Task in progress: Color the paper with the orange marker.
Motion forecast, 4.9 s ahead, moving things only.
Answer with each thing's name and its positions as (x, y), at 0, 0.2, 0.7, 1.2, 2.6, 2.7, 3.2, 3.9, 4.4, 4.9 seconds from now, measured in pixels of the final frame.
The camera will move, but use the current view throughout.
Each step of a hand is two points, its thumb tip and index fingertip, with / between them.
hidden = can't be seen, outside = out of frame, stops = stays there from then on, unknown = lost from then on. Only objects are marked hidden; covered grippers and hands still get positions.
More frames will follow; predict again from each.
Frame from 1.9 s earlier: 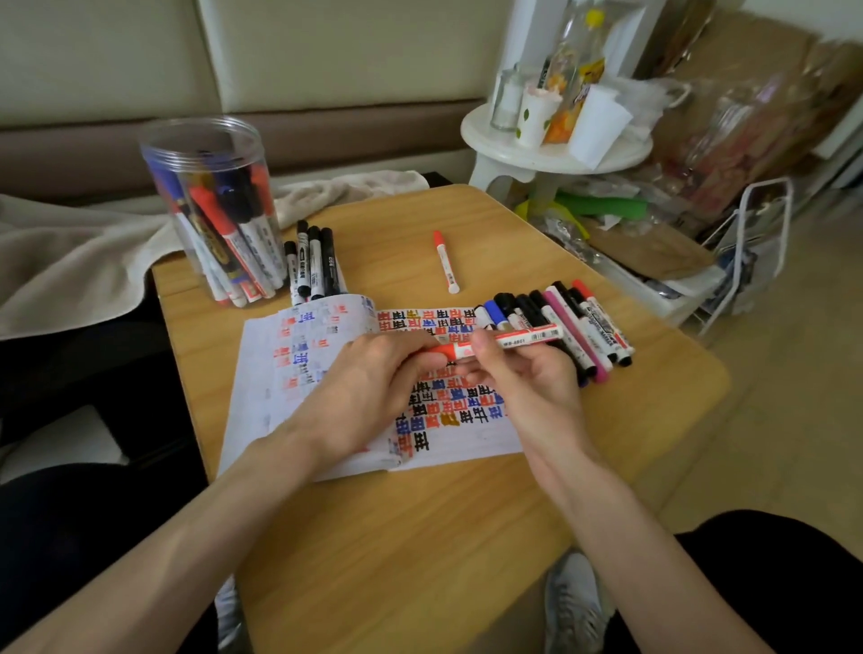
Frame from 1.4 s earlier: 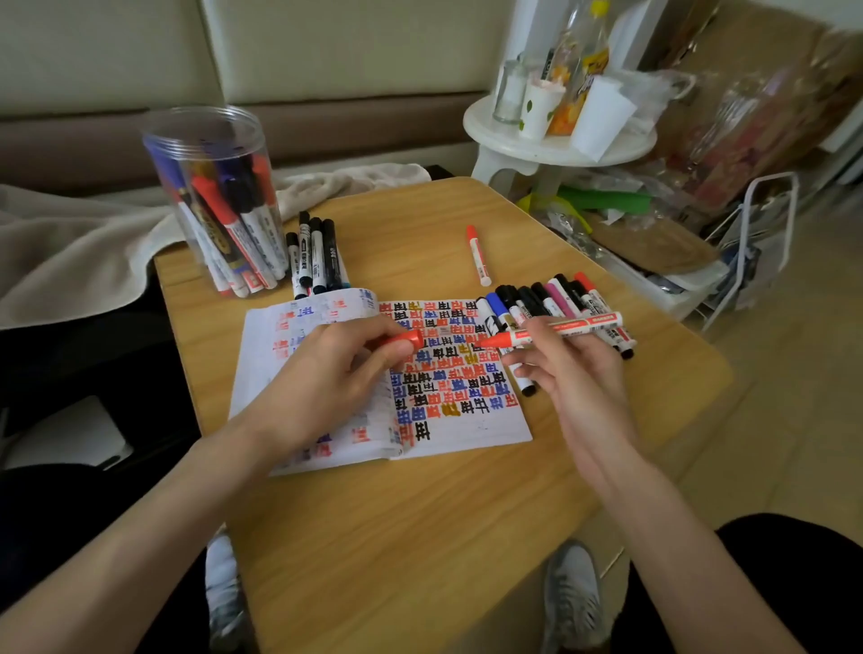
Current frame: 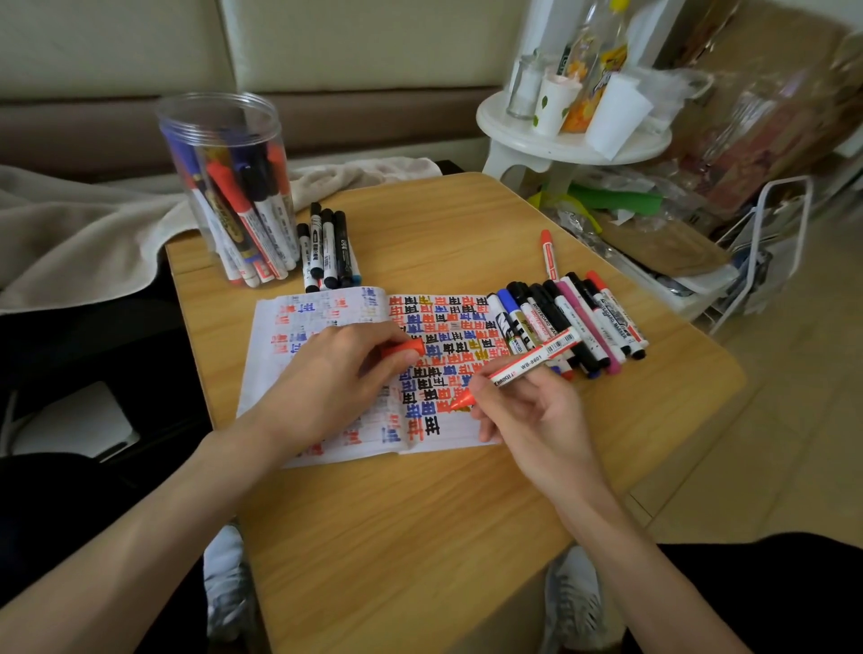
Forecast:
orange marker with white barrel: (522, 365) (514, 372) (507, 375) (508, 378) (509, 378) (510, 377) (517, 378) (520, 376) (524, 379) (539, 357)
right hand: (475, 386)/(477, 380) (469, 391)/(469, 385) (460, 399)/(465, 396) (459, 402)/(465, 398) (463, 398)/(466, 394) (463, 400)/(466, 396) (467, 398)/(469, 397) (466, 403)/(471, 398) (474, 405)/(475, 399) (495, 369)/(499, 353)

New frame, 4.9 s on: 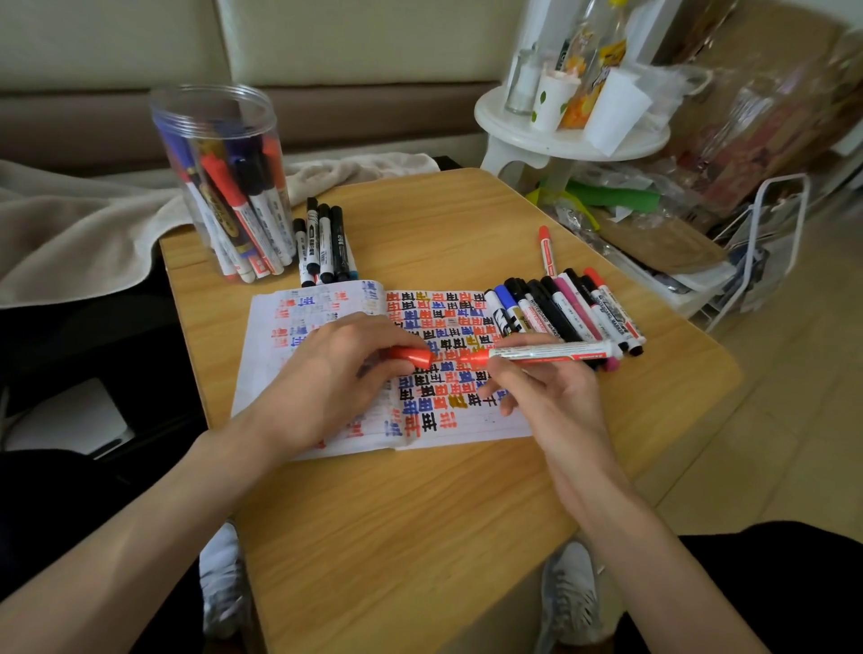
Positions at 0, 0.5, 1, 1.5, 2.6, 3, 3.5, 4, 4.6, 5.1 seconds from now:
orange marker with white barrel: (537, 353) (531, 345) (497, 353) (473, 345) (285, 198) outside (217, 95) (217, 113) (239, 173) (255, 217)
orange marker cap: (411, 357) (424, 352) (426, 355) (410, 338) (227, 124) outside (195, 28) (191, 50) (221, 123) (242, 176)
left hand: (415, 361)/(431, 341) (427, 368)/(436, 340) (430, 365)/(438, 344) (411, 338)/(420, 330) (216, 121)/(244, 120) outside (186, 20)/(198, 17) (198, 44)/(191, 40) (245, 152)/(224, 109) (388, 259)/(401, 232)
right hand: (492, 365)/(496, 349) (494, 347)/(493, 343) (463, 363)/(459, 350) (487, 353)/(481, 330) (353, 305)/(357, 272) (317, 263)/(314, 241) (320, 250)/(312, 228) (321, 249)/(317, 224) (344, 244)/(344, 222) (464, 238)/(478, 225)

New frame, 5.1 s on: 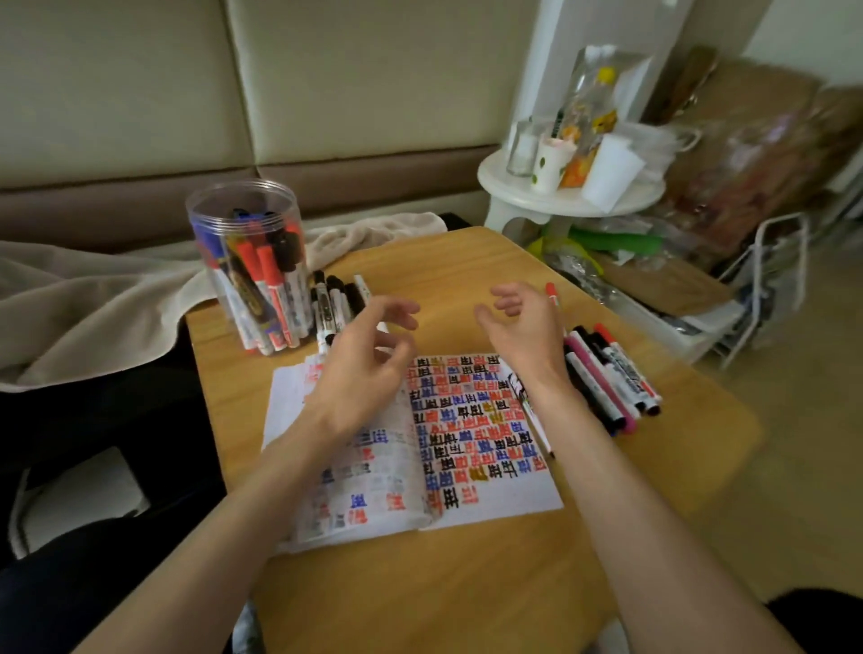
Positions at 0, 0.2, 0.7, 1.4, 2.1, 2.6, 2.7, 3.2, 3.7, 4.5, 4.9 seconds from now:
orange marker with white barrel: (553, 295) (553, 295) (537, 317) (471, 291) (504, 388) (527, 403) (532, 405) (592, 392) (573, 436) (552, 454) (552, 455)
orange marker cap: (550, 289) (550, 289) (509, 292) (446, 299) (437, 392) (455, 409) (460, 413) (413, 383) (418, 432) (411, 433) (411, 433)
left hand: (407, 335)/(419, 309) (415, 332)/(426, 306) (404, 337)/(415, 315) (411, 349)/(420, 325) (456, 405)/(450, 413) (465, 417)/(451, 442) (467, 420)/(458, 448) (411, 383)/(414, 419) (439, 439)/(429, 452) (435, 440)/(428, 437) (435, 442)/(428, 436)
right hand: (476, 305)/(489, 291) (529, 299)/(548, 290) (540, 307)/(553, 301) (473, 289)/(483, 271) (485, 374)/(481, 384) (492, 392)/(483, 396) (494, 398)/(484, 396) (564, 380)/(548, 388) (529, 423)/(524, 434) (502, 452)/(505, 458) (502, 456)/(504, 455)

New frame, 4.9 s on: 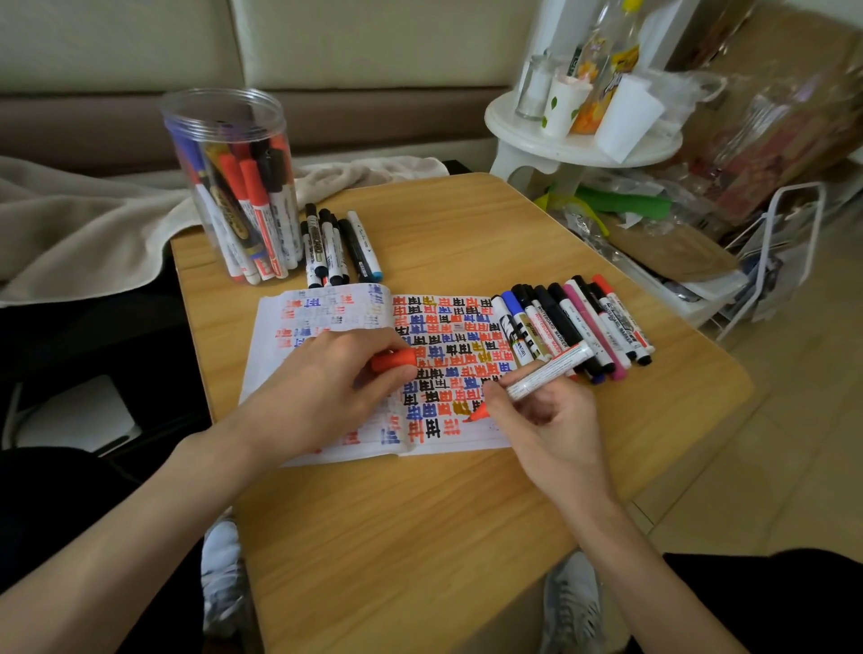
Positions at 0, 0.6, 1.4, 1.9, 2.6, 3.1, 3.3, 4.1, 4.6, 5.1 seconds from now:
orange marker with white barrel: (534, 380) (535, 383) (540, 382) (533, 385) (535, 386) (540, 383) (537, 384) (532, 360) (459, 351) (449, 351)
orange marker cap: (394, 360) (393, 359) (394, 361) (394, 362) (394, 363) (394, 363) (394, 365) (429, 367) (413, 353) (392, 345)
left hand: (417, 369)/(411, 366) (418, 369)/(414, 362) (417, 370)/(414, 357) (417, 369)/(412, 360) (417, 374)/(413, 361) (416, 372)/(413, 364) (417, 373)/(418, 363) (433, 376)/(436, 360) (417, 363)/(422, 349) (392, 346)/(407, 336)
right hand: (485, 390)/(488, 390) (488, 392)/(491, 393) (494, 390)/(496, 392) (482, 394)/(486, 399) (484, 398)/(488, 399) (490, 391)/(492, 392) (488, 401)/(492, 407) (492, 368)/(493, 357) (501, 333)/(481, 335) (476, 364)/(472, 342)

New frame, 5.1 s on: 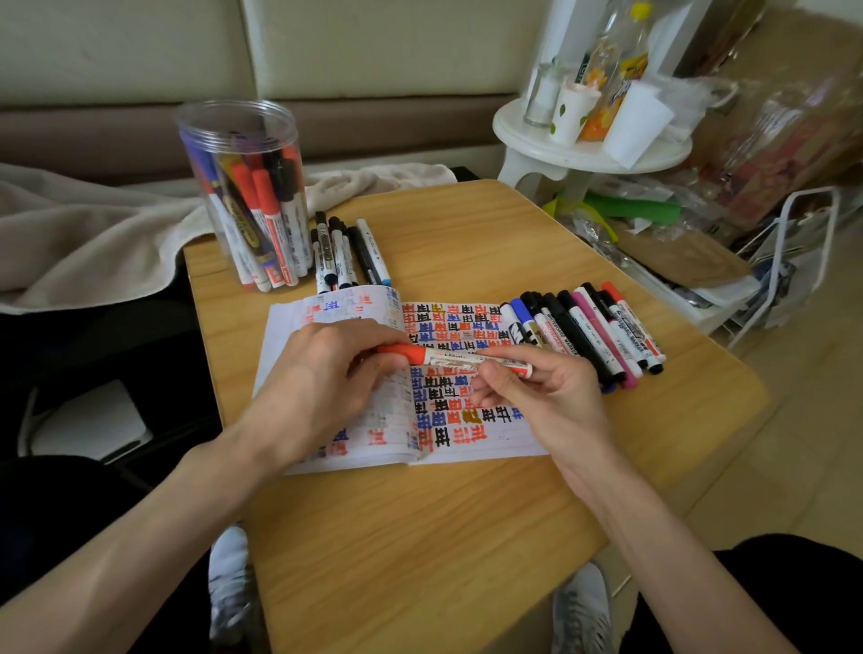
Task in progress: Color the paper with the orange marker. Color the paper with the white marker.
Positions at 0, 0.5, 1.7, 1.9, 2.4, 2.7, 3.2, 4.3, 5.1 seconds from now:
orange marker with white barrel: (458, 360) (436, 325) (250, 120) (262, 142) hidden hidden hidden hidden hidden
orange marker cap: (402, 353) (375, 321) (233, 78) (250, 110) hidden hidden hidden hidden hidden
white marker with blue end: (374, 252) (374, 252) (374, 252) (374, 252) (374, 252) (374, 252) (370, 246) (518, 326) (544, 344)
white marker cap: hidden hidden hidden hidden hidden hidden hidden (445, 340) (475, 351)
left hand: (401, 355)/(417, 345) (380, 327)/(395, 319) (235, 79)/(202, 21) (235, 90)/(236, 82) (280, 162)/(260, 114) (369, 303)/(375, 266) (351, 301)/(362, 275) (468, 346)/(464, 342) (491, 359)/(480, 353)
right hand: (486, 373)/(481, 350) (461, 337)/(459, 315) (351, 331)/(349, 311) (352, 332)/(349, 309) (353, 326)/(350, 304) (383, 295)/(388, 276) (381, 267)/(388, 263) (490, 318)/(480, 336) (524, 329)/(505, 346)

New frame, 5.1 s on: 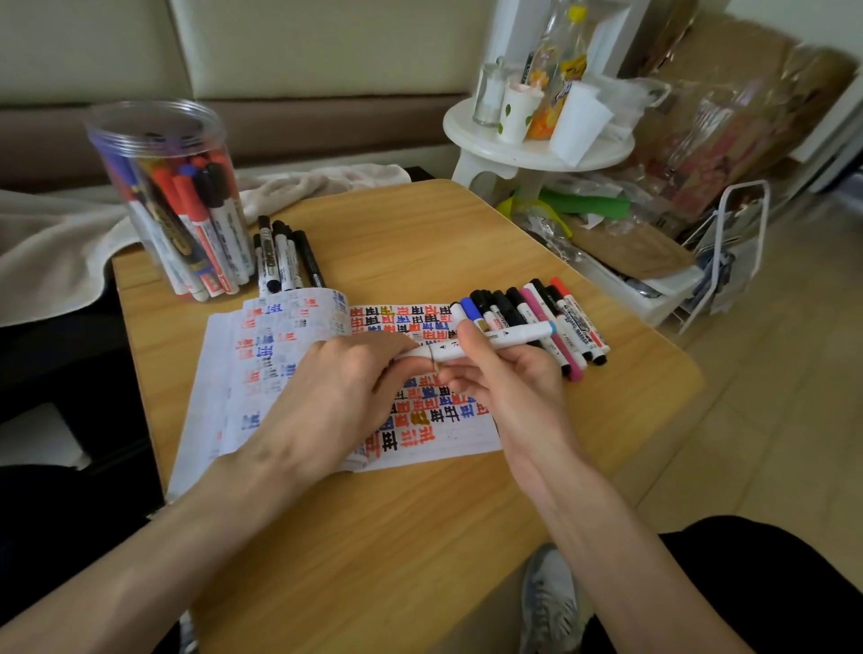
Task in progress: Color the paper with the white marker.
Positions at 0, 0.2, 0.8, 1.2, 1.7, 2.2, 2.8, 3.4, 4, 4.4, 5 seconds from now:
white marker with blue end: (485, 342) (484, 342) (598, 316) (520, 349) (518, 377) stops
white marker cap: (417, 353) (414, 354) (390, 367) (375, 375) (380, 393) stops
left hand: (430, 360)/(423, 354) (429, 360)/(420, 361) (343, 318)/(339, 335) (391, 386)/(391, 367) (393, 408)/(394, 382) (394, 407)/(395, 388) stops
right hand: (464, 328)/(448, 346) (463, 332)/(446, 349) (576, 303)/(566, 309) (489, 338)/(479, 368) (470, 383)/(473, 404) (464, 387)/(467, 402) (465, 391)/(470, 403) (463, 394)/(469, 403) (471, 388)/(473, 398) (460, 395)/(464, 401) (465, 393)/(468, 404)

